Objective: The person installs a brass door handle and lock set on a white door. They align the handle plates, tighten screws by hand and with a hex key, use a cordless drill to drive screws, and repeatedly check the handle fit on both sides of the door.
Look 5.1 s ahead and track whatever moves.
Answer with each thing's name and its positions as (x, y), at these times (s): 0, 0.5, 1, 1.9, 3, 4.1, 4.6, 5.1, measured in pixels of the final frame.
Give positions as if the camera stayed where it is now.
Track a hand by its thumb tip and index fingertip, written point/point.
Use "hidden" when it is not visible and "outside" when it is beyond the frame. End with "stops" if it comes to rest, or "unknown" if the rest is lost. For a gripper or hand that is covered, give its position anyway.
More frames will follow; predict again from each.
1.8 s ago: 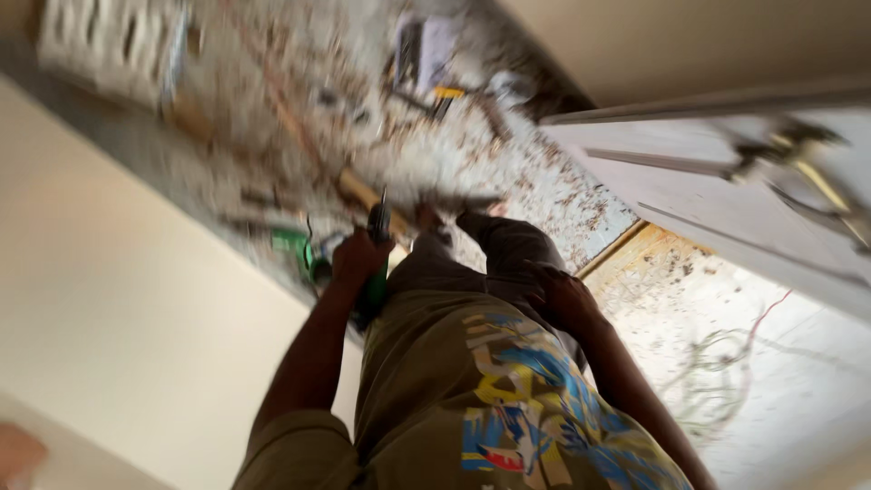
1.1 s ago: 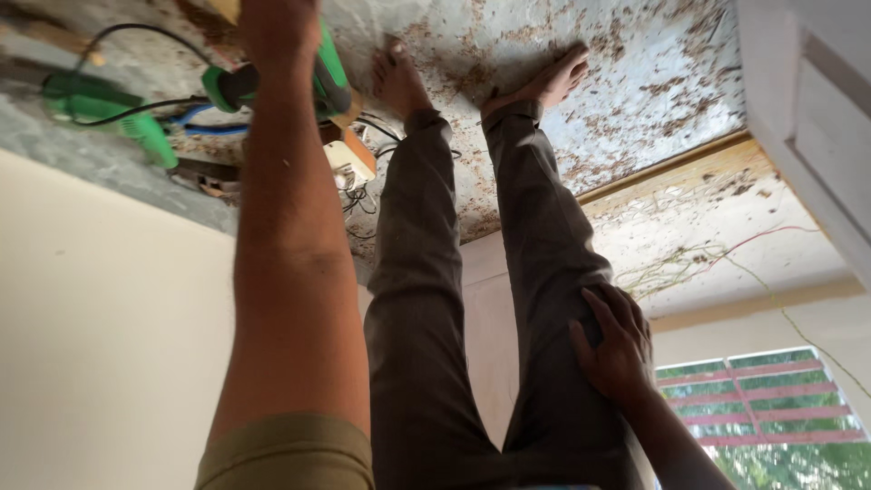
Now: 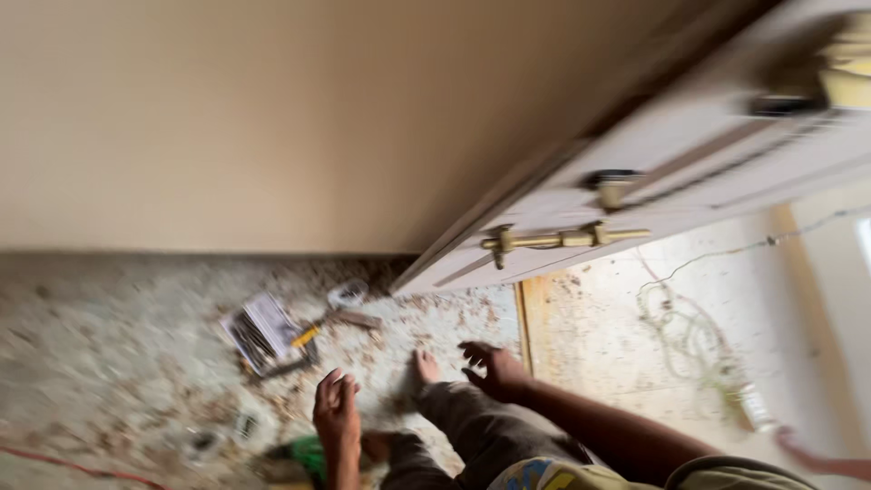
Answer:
square brass handle cover plate: (847, 79) (847, 79) (842, 81) (633, 194) (543, 197) (552, 190) (572, 185) (577, 184)
left hand: (348, 370)/(340, 359) (548, 209)/(539, 173) (661, 112)/(652, 65) (538, 215)/(531, 191) (469, 217)/(455, 200) (475, 212)/(465, 202) (514, 200)/(445, 149) (522, 186)/(459, 142)
right hand: (463, 371)/(457, 345) (671, 178)/(688, 154) (691, 115)/(731, 70) (582, 219)/(604, 205) (530, 222)/(548, 202) (537, 205)/(553, 183) (541, 199)/(554, 192) (549, 190)/(556, 176)

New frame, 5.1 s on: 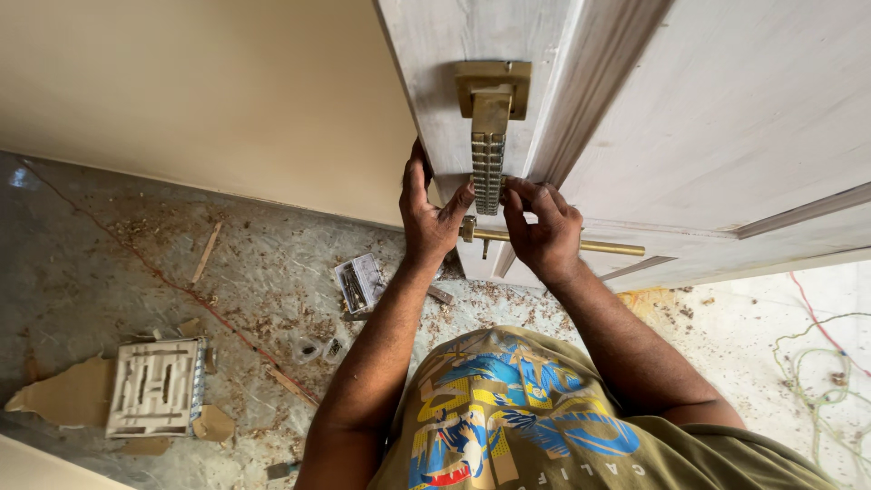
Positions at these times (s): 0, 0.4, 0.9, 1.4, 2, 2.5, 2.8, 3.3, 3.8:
square brass handle cover plate: (490, 189) (499, 181) (520, 178) (499, 167) (485, 180) hidden hidden hidden (605, 284)
left hand: (474, 187)/(428, 144) (502, 204)/(472, 178) (535, 195)/(498, 171) (515, 186)/(485, 160) (507, 192)/(471, 171) (504, 200)/(461, 179) (503, 204)/(458, 185) (505, 198)/(461, 176) (498, 189)/(454, 178)
right hand: (509, 193)/(512, 181) (523, 186)/(529, 180) (541, 190)/(547, 176) (539, 165)/(530, 149) (531, 190)/(506, 154) (507, 190)/(497, 149) (511, 199)/(494, 155) (508, 192)/(506, 152) (490, 185)/(510, 172)

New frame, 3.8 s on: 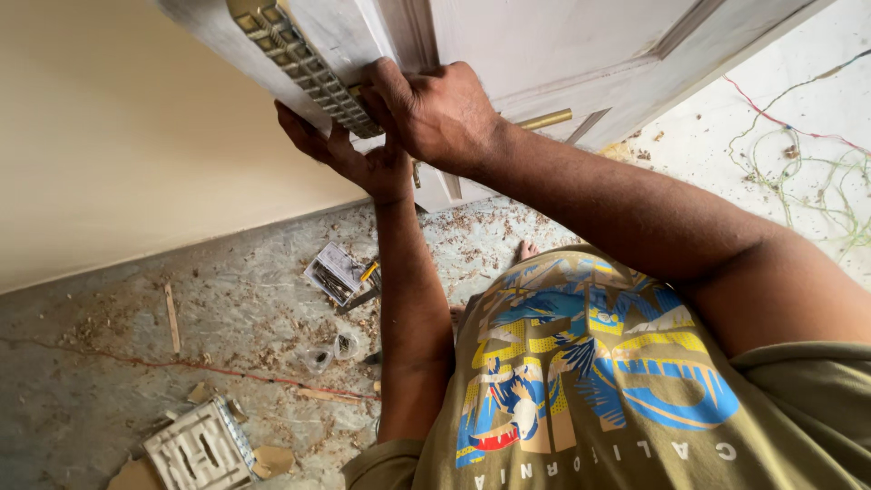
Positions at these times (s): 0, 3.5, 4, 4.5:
square brass handle cover plate: (536, 154) (392, 81) (393, 80) (400, 75)
left hand: (385, 106)/(325, 115) (395, 91)/(338, 93) (406, 89)/(349, 94) (412, 83)/(357, 83)

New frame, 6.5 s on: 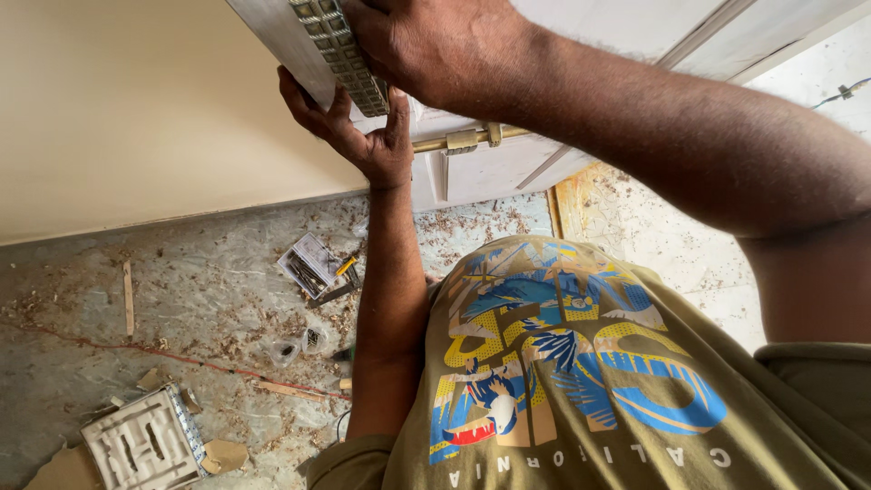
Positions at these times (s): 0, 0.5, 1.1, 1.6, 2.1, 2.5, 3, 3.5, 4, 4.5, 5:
square brass handle cover plate: hidden hidden hidden (384, 52) (405, 38) (412, 41) (404, 50) (407, 55) (388, 60) hidden hidden
left hand: (397, 90)/(340, 86) (396, 86)/(336, 82) (393, 80)/(317, 73) (433, 71)/(377, 50) (472, 59)/(411, 31) (483, 56)/(417, 27) (469, 72)/(406, 50) (462, 74)/(409, 52) (443, 94)/(391, 65) (411, 124)/(353, 89) (384, 102)/(337, 100)
right hand: (382, 52)/(376, 24) (360, 51)/(374, 32) (366, 54)/(369, 33) (413, 30)/(403, 11) outside outside (469, 32)/(445, 12) (464, 46)/(454, 34) (441, 57)/(433, 39) (397, 86)/(389, 54) (368, 82)/(386, 75)

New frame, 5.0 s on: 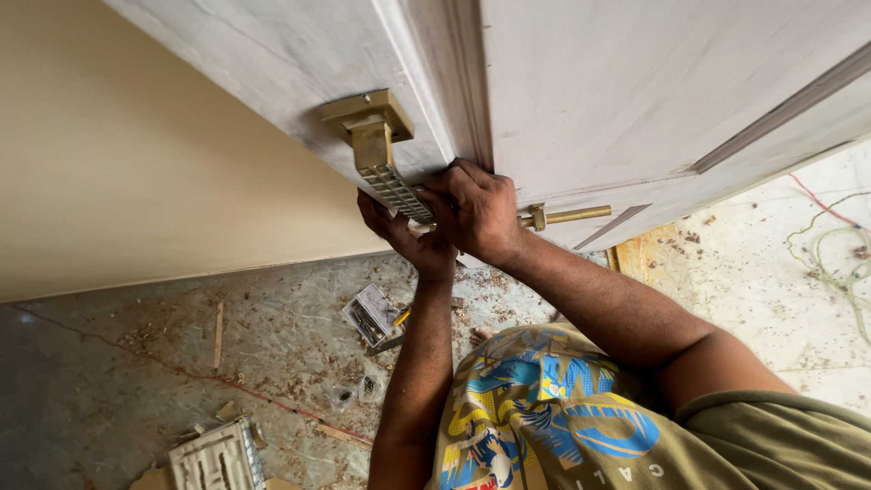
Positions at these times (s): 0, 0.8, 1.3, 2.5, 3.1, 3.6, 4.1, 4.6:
small hex key: hidden (417, 185) (415, 189) hidden (530, 205) (497, 186) (487, 183) (488, 184)
left hand: (436, 200)/(400, 205) (433, 205)/(387, 207) (443, 206)/(393, 205) (415, 200)/(358, 150) (476, 208)/(395, 160) (473, 207)/(408, 161) stops
right hand: (423, 195)/(437, 190) (415, 198)/(427, 190) (424, 199)/(426, 184) (594, 294)/(574, 285) (554, 210)/(549, 203) (521, 192)/(511, 184) (507, 187)/(499, 180) (511, 185)/(496, 180)

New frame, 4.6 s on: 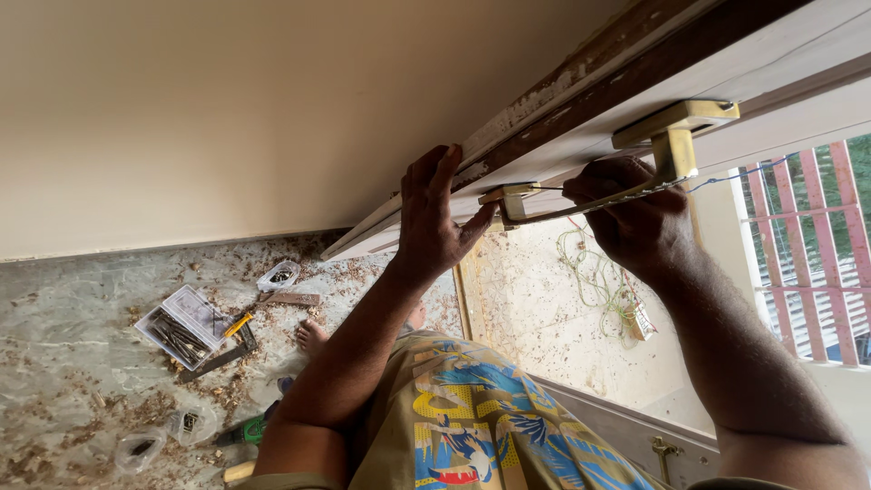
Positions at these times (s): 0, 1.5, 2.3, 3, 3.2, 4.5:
left hand: (494, 205)/(455, 148) (501, 200)/(464, 140) (501, 201)/(467, 138) (501, 199)/(465, 139) (501, 200)/(464, 140) (495, 190)/(457, 129)
right hand: (575, 192)/(570, 187) (586, 197)/(580, 173) (573, 185)/(564, 174) (573, 175)/(567, 174) (576, 179)/(574, 180) (555, 199)/(543, 185)

